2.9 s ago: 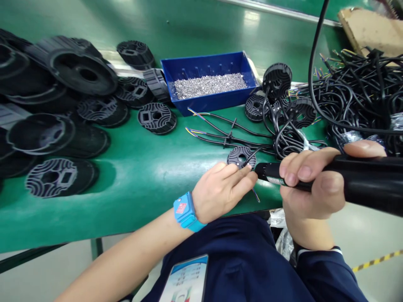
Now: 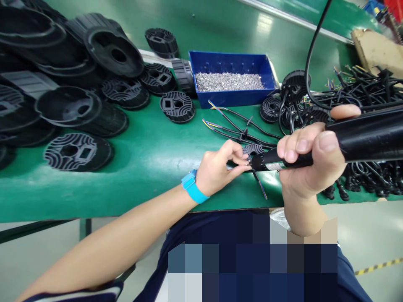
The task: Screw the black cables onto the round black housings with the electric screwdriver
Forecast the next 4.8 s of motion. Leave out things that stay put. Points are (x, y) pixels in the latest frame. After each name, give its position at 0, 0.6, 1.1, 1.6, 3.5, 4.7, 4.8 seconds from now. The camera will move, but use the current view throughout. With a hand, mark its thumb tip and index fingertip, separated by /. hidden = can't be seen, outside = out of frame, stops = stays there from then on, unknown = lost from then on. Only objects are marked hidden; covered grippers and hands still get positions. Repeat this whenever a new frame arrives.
black electric screwdriver: (334, 144) (337, 150) (321, 126) (311, 124) hidden (285, 158) (289, 156)
round black housing: (253, 156) (253, 155) (253, 156) (252, 157) (254, 164) stops
black power cable: (259, 183) (260, 183) (260, 184) (261, 184) (267, 161) (271, 159) (271, 158)
left hand: (251, 166)/(240, 159) (249, 168)/(243, 164) (258, 168)/(259, 143) (257, 169)/(259, 145) (255, 181)/(256, 151) (258, 180)/(258, 150) (257, 179)/(258, 150)
right hand: (311, 135)/(340, 115) (304, 144)/(329, 123) (253, 138)/(270, 122) (243, 140)/(255, 123) unknown

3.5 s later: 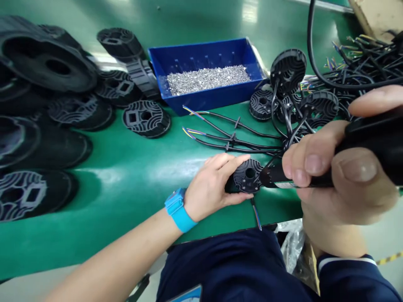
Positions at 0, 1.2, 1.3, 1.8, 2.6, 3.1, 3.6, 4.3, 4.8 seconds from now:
black electric screwdriver: hidden hidden hidden outside outside outside outside (320, 164) (357, 103)
round black housing: (248, 175) (251, 173) (251, 174) (251, 194) (306, 68) (309, 81) stops
black power cable: (264, 168) (269, 165) (269, 164) (270, 174) (306, 114) (286, 114) (286, 115) hidden hidden
bunch of black power cables: (233, 137) (233, 137) (233, 137) (233, 137) (233, 137) (233, 137) (244, 140) (237, 134) (238, 156)
left hand: (252, 195)/(250, 157) (256, 191)/(253, 156) (256, 191)/(253, 156) (252, 201)/(242, 164) (263, 111)/(296, 109) (276, 85)/(301, 89) (253, 132)/(238, 125) (228, 142)/(224, 136) (229, 157)/(220, 166)

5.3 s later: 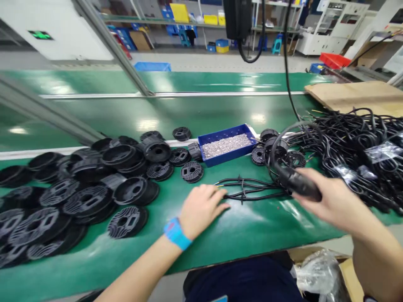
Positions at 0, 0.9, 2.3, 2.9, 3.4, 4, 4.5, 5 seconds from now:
black electric screwdriver: (306, 160) (275, 189) (268, 196) (268, 195) (266, 199) (258, 210) (350, 210) (357, 220)
round black housing: (192, 172) (187, 201) (239, 220) (245, 216) (255, 214) (259, 213) (262, 213) (260, 204)
black power cable: (258, 198) (249, 198) (258, 212) (261, 212) hidden hidden (279, 206) (275, 198)
left hand: (227, 199)/(223, 193) (199, 207)/(184, 194) (232, 229)/(239, 207) (242, 226)/(246, 199) (257, 227)/(250, 200) (259, 229)/(257, 223) (263, 220)/(258, 218) (262, 211)/(260, 197)

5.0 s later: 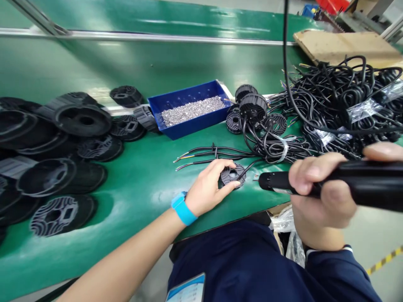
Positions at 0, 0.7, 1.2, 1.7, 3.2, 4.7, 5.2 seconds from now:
black electric screwdriver: (337, 183) (289, 158) (293, 155) (299, 154) hidden hidden hidden
round black housing: (232, 175) (228, 172) (240, 172) (240, 172) (224, 171) (222, 172) (229, 172)
black power cable: (249, 167) (244, 159) (226, 188) (226, 188) (240, 159) hidden hidden
left hand: (238, 182)/(236, 168) (242, 184)/(234, 168) (196, 105)/(181, 111) (187, 115)/(188, 115) (231, 180)/(232, 156) (237, 184)/(234, 161) (247, 179)/(240, 156)
right hand: (326, 185)/(328, 165) (265, 165)/(284, 140) (256, 163)/(268, 144) (256, 169)/(267, 143) unknown

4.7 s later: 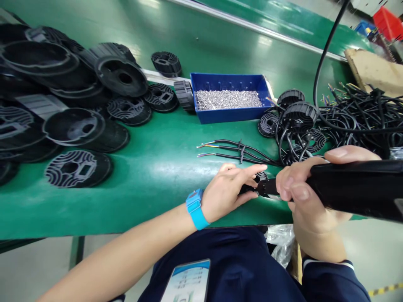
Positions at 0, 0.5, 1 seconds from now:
left hand: (258, 192)/(265, 168) (266, 188)/(267, 162) (266, 188)/(265, 157)

